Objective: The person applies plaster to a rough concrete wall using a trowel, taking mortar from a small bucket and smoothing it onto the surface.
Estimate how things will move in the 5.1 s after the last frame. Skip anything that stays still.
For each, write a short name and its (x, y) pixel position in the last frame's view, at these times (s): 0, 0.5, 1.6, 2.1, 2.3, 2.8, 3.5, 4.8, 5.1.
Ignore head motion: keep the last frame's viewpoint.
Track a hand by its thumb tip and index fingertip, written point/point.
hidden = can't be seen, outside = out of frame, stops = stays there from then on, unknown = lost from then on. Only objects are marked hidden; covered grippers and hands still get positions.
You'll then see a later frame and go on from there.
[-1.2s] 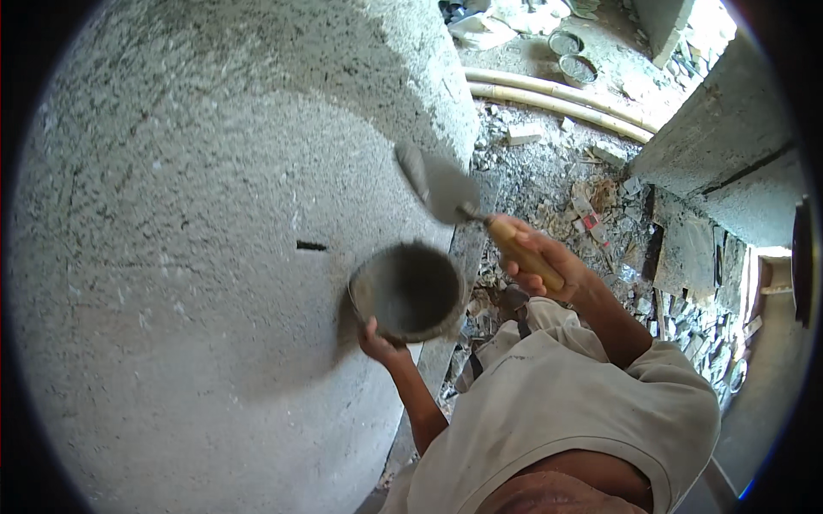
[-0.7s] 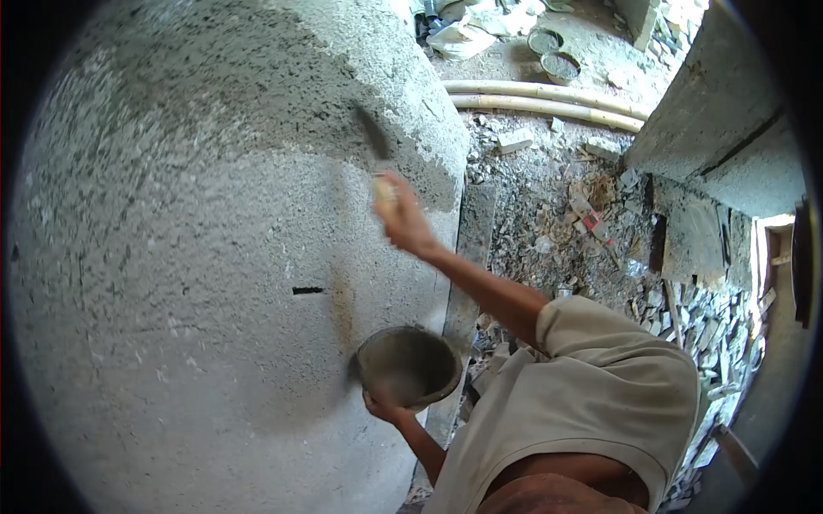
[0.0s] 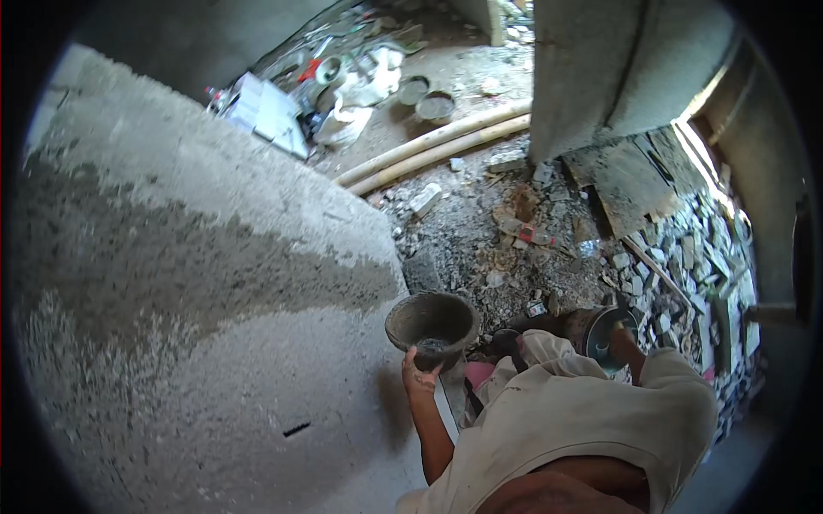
metal trowel with wooden handle: (616, 325) (589, 324) (601, 316) (662, 257) (689, 249) (626, 322) (656, 285) (653, 319) (652, 319)
small black mortar bucket: (432, 329) (432, 96) hidden hidden hidden hidden hidden hidden hidden
left hand: (412, 347)/(413, 345) (407, 109)/(420, 105) (430, 125)/(446, 132) (550, 196)/(542, 190) (571, 157)/(564, 150) (590, 182)/(579, 181) (606, 192)/(596, 187) (593, 187)/(588, 187) (594, 185)/(589, 185)
right hand: (607, 333)/(607, 336) (577, 341)/(576, 348) (579, 320)/(583, 324) (648, 256)/(645, 260) (673, 248)/(670, 254) (613, 305)/(606, 315) (640, 276)/(637, 287) (636, 313)/(631, 325) (636, 313)/(632, 326)

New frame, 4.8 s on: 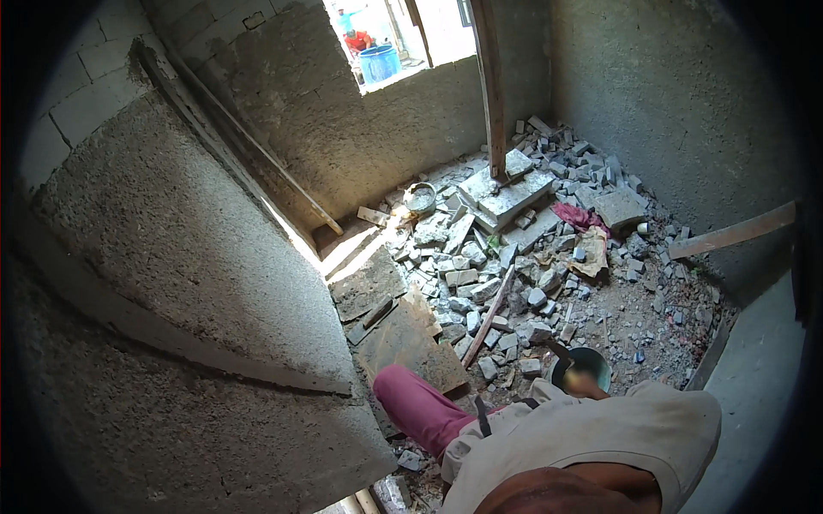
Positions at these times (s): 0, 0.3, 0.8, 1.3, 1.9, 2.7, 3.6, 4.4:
metal trowel with wooden handle: (566, 362) (567, 365) (557, 373) (545, 369) (546, 370) (480, 296) (498, 257) (479, 194)
left hand: (439, 451)/(439, 453) (438, 451)/(437, 453) (431, 449)/(430, 452) (425, 450)/(423, 453) (419, 450)/(411, 451) (350, 356)/(368, 371) (343, 250)/(334, 263) (390, 144)/(386, 148)
right hand: (565, 390)/(573, 386) (567, 391)/(575, 386) (559, 392)/(566, 387) (550, 391)/(556, 385) (551, 391)/(558, 383) (473, 315)/(480, 317) (484, 263)/(485, 268) (467, 199)/(468, 201)

